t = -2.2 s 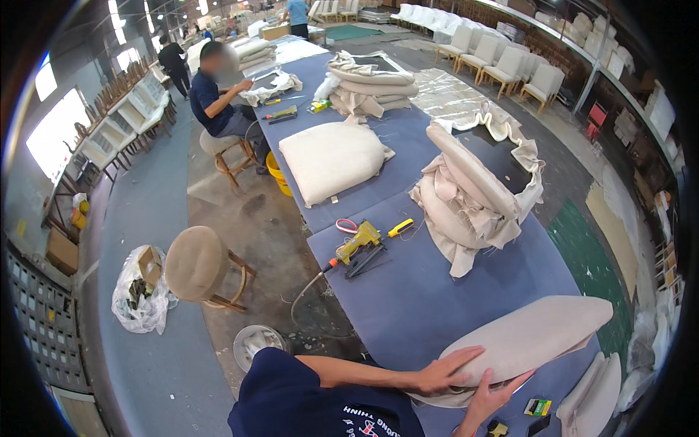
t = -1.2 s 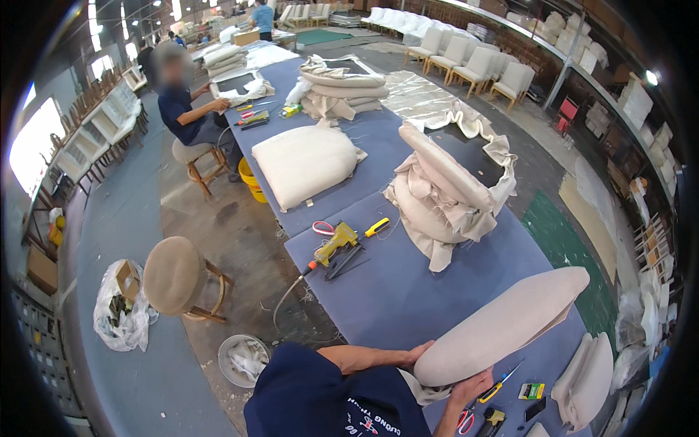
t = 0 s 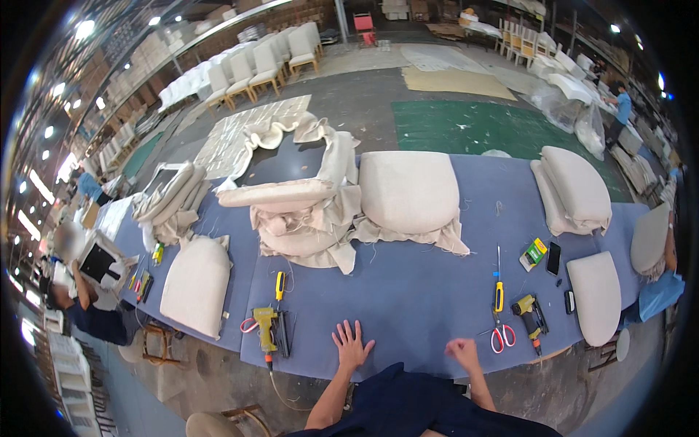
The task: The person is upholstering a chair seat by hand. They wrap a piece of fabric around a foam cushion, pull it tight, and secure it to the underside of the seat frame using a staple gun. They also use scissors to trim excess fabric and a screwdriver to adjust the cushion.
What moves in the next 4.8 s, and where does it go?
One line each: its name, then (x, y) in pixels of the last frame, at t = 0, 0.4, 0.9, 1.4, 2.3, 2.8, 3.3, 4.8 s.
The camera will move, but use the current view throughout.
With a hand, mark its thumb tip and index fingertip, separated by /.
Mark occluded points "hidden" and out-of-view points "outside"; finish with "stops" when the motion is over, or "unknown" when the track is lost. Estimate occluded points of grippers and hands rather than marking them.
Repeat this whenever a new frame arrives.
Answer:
beige seat cushion with black underside: (286, 164) (286, 164) (286, 164) (286, 164) (286, 164) (286, 164) (286, 164) (301, 164)
left hand: (373, 341)/(354, 320) (383, 338)/(354, 304) (369, 331)/(352, 310) (362, 327)/(349, 313) (406, 344)/(395, 330) (393, 352)/(385, 335) (305, 223)/(289, 199) (293, 200)/(291, 190)
right hand: (449, 340)/(446, 346) (437, 355)/(438, 358) (438, 370)/(436, 372) (459, 403)/(457, 405) (482, 378)/(482, 377) (461, 372)/(463, 374) (452, 376)/(455, 375) (451, 366)/(454, 367)

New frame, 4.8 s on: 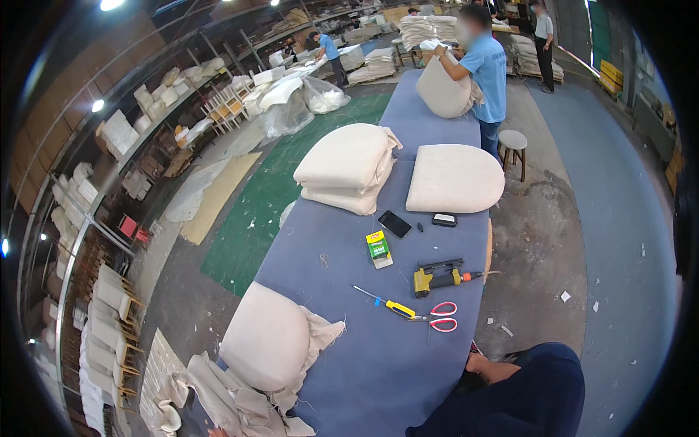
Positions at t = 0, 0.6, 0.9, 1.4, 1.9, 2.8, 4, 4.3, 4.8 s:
beige seat cushion with black underside: (205, 404) outside outside outside outside outside outside outside outside
yellow-handled screwdriver: (393, 306) (393, 306) (393, 306) (393, 306) (393, 306) (393, 306) (393, 306) (393, 290) (341, 372)
left hand: (232, 436)/(222, 432) outside outside outside outside outside outside outside outside
right hand: (455, 362)/(458, 357) (451, 347)/(452, 344) (402, 324)/(401, 319) (404, 339)/(402, 335) outside (321, 425)/(286, 412) (371, 309)/(369, 304) (400, 299)/(400, 290) (368, 379)/(355, 361)

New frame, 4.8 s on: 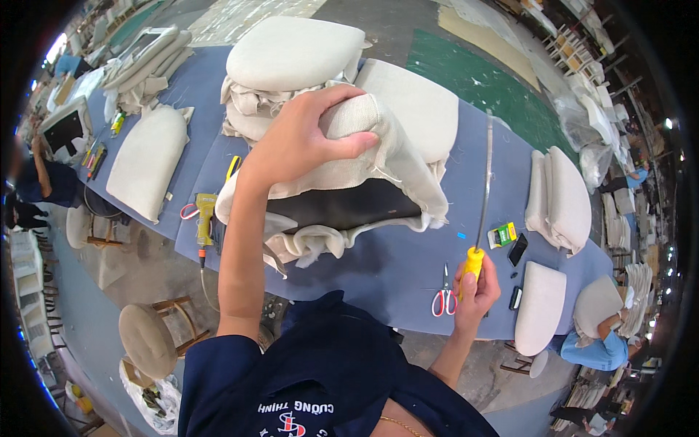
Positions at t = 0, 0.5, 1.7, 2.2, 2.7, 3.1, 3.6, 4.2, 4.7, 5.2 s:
beige seat cushion with black underside: (339, 184) (335, 191) (335, 193) (317, 188) (318, 154) (301, 178) stops
yellow-handled screwdriver: (478, 243) (448, 255) (432, 238) (395, 206) (438, 249) (440, 244) stops
left hand: (369, 143)/(363, 104) (378, 151)/(368, 112) (366, 136)/(351, 98) (349, 123)/(327, 82) (254, 154)/(243, 157) (308, 318)/(309, 311) (320, 344)/(322, 336) (367, 356)/(372, 351) (384, 348)/(386, 342) (352, 380)/(348, 369)
right hand: (468, 270)/(473, 249) (452, 288)/(465, 265) (428, 262)/(443, 242) (394, 229)/(395, 208) (433, 261)/(437, 255) (351, 309)/(345, 299) (356, 332)/(348, 326) (419, 321)/(417, 319) (504, 253)/(505, 256) (433, 301)/(432, 302)

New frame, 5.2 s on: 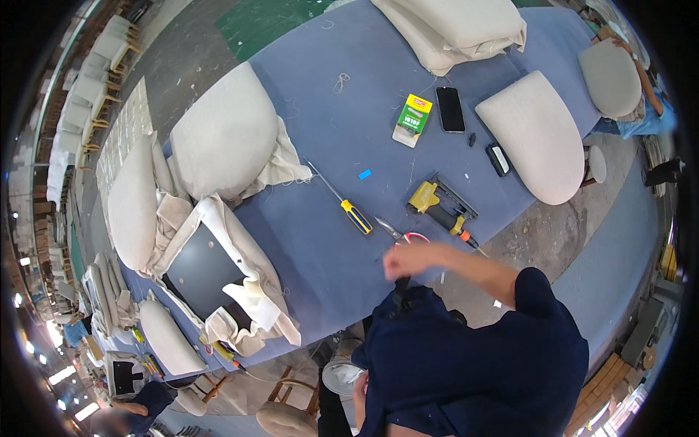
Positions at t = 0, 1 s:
right hand: (388, 269)/(393, 265) (455, 302)/(448, 292)

